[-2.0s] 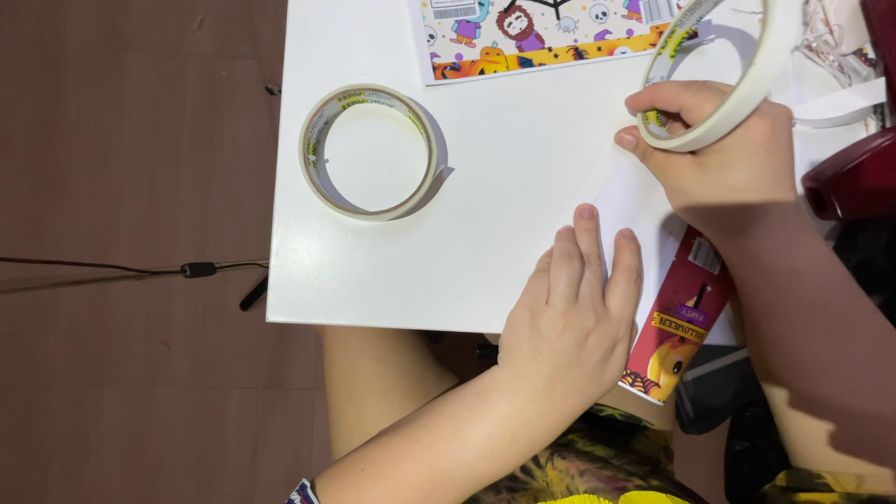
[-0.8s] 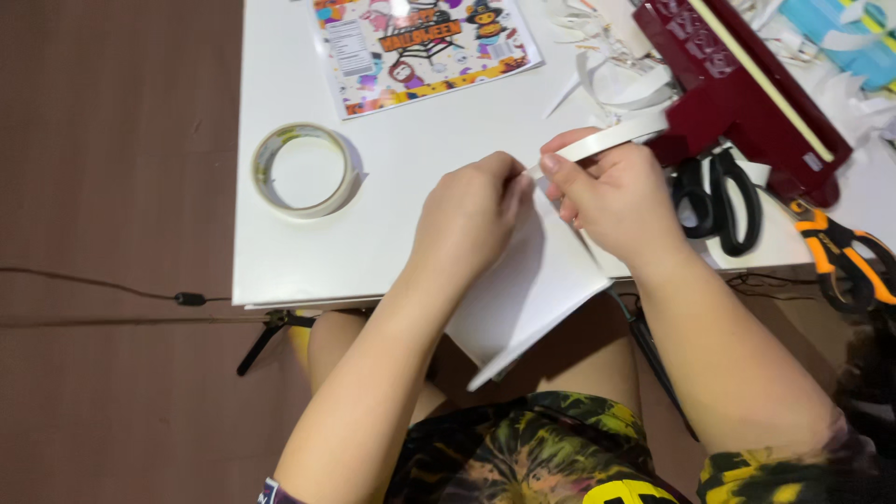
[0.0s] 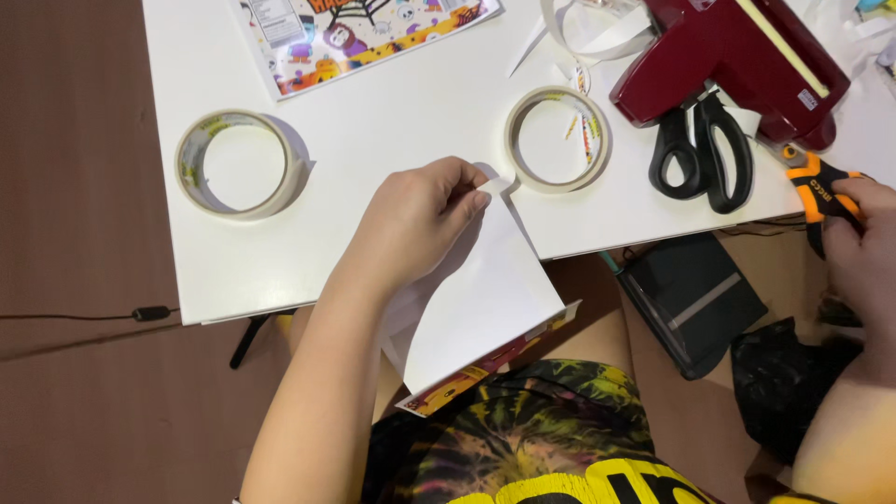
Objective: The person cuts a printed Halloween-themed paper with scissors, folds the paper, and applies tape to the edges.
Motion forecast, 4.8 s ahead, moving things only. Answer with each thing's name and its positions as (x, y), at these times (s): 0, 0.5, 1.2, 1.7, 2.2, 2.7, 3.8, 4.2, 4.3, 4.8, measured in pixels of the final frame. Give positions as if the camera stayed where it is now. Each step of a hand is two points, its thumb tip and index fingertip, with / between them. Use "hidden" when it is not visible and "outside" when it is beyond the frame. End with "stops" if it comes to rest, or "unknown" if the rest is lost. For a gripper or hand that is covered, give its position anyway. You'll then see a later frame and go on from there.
red Halloween-printed paper with white back: (473, 294) (469, 299) (463, 308) (463, 310) (460, 311) (458, 313) (417, 213) (386, 225) (411, 248) (380, 252)
orange and black scissors: (812, 175) (719, 236) (565, 336) (562, 307) (554, 298) (555, 300) (632, 142) (608, 110) (610, 111) (616, 121)
left hand: (478, 197)/(481, 198) (477, 196)/(469, 217) (478, 205)/(470, 228) (477, 206)/(463, 232) (479, 209)/(465, 236) (479, 209)/(463, 238) (386, 128)/(389, 103) (400, 320)/(417, 291) (401, 342)/(416, 344) (293, 350)/(242, 337)
right hand: (839, 215)/(840, 178) outside/(862, 255) (573, 370)/(543, 332) (570, 365)/(548, 296) (556, 368)/(539, 287) (560, 369)/(541, 288) (643, 214)/(662, 132) (630, 164)/(637, 113) (624, 167)/(635, 115) (484, 315)/(457, 304)

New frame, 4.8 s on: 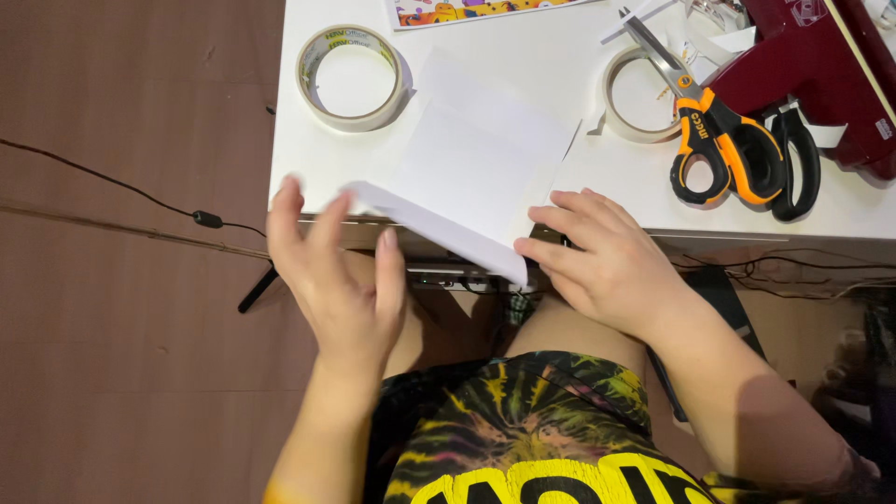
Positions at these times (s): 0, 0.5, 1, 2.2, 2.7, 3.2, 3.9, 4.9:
red Halloween-printed paper with white back: (469, 175) (476, 150) (467, 190) (483, 206) (468, 188) (490, 168) (497, 133) (505, 132)
white tape backing strip: hidden hidden hidden (544, 255) (738, 142) hidden hidden hidden
left hand: (384, 235)/(348, 208) (558, 284)/(450, 243) (490, 261)/(479, 253) (502, 311)/(501, 314) (470, 295)/(467, 285) (437, 239)/(395, 204) (463, 227)/(458, 188) (450, 231)/(467, 193)
right hand: (545, 260)/(525, 242) (589, 148)/(612, 130) (510, 253)/(506, 242) (533, 288)/(531, 297) (767, 143)/(762, 134) unknown

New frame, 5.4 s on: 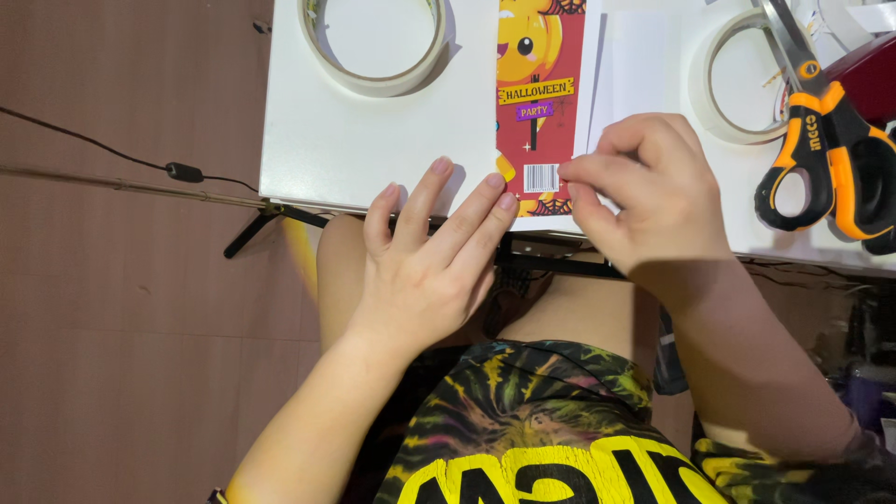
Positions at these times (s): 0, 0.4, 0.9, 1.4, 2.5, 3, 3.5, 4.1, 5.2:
white tape backing strip: hidden hidden hidden hidden hidden hidden hidden (683, 138) outside
left hand: (491, 241)/(510, 194) (494, 185)/(508, 156) (483, 29)/(480, 43) (527, 87)/outside (644, 191)/(641, 101) (571, 160)/(545, 67) (560, 161)/(538, 67) (560, 161)/(539, 66) (538, 162)/(533, 72)
right hand: (574, 182)/(562, 173) (513, 251)/(526, 210) (521, 247)/(528, 211) (635, 264)/(645, 220) (684, 206)/(689, 211) (682, 210)/(689, 213) (699, 198)/(700, 212) (691, 202)/(694, 213) outside/(882, 80)

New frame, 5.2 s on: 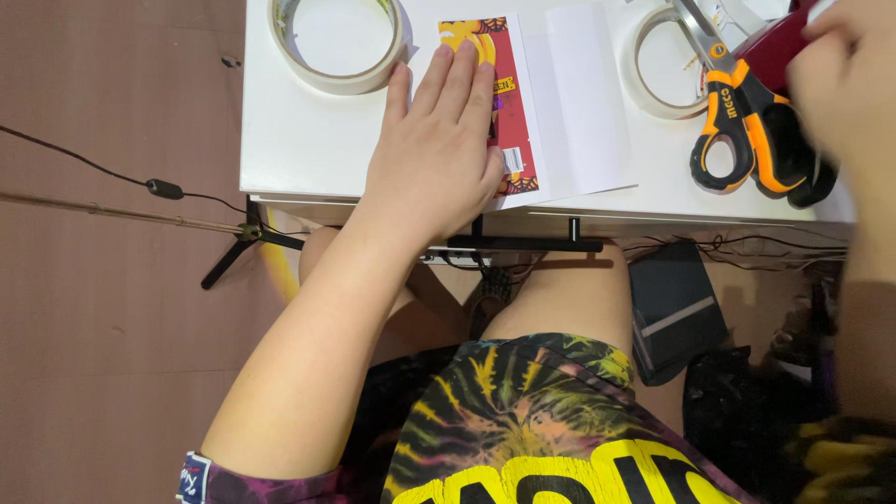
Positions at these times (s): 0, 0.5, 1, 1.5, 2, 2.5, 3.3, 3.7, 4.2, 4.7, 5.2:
red Halloween-printed paper with white back: (532, 109) (539, 107) (516, 112) (514, 106) (511, 107) (516, 132) (529, 124) (525, 122) (525, 124) (525, 116) (520, 109)
left hand: (495, 146)/(483, 66) (505, 151)/(492, 75) (506, 152)/(491, 78) (480, 138)/(496, 76) (487, 150)/(511, 75) (505, 118)/(491, 72) (517, 52)/outside (517, 70)/(493, 5) (509, 81)/outside (503, 77)/(529, 4) (502, 34)/outside
right hand: (791, 73)/(777, 55) (652, 122)/(641, 134) (573, 129)/(560, 93) (565, 138)/(551, 104) (521, 215)/(539, 140) (578, 190)/(566, 176) (577, 204)/(584, 170) (555, 168)/(571, 137) (586, 151)/(578, 136) (565, 165)/(575, 137) (553, 175)/(580, 125)

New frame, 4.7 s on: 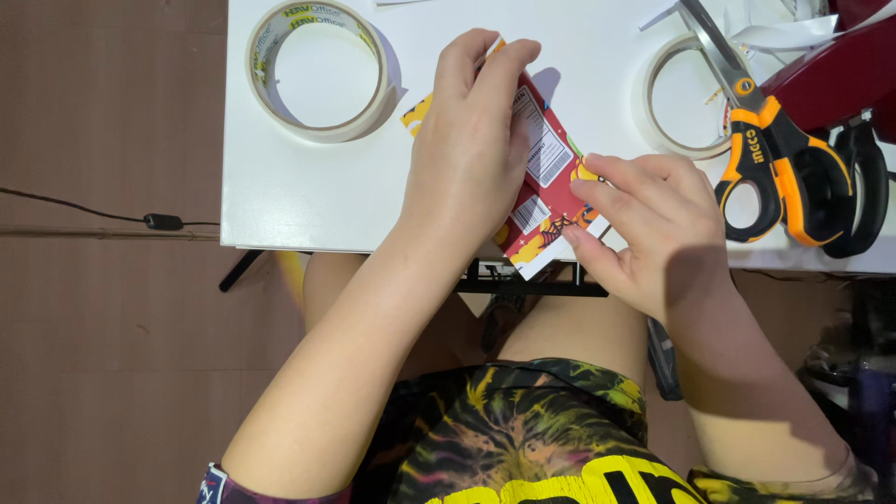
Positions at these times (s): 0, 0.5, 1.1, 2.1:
red Halloween-printed paper with white back: (525, 165) (519, 159) (517, 163) (507, 161)
left hand: (502, 123)/(528, 50) (498, 84)/(467, 6) (506, 178)/(494, 100) (515, 187)/(497, 146)
right hand: (569, 216)/(580, 187) (555, 224)/(587, 174) (603, 177)/(564, 137) (564, 122)/(543, 69)

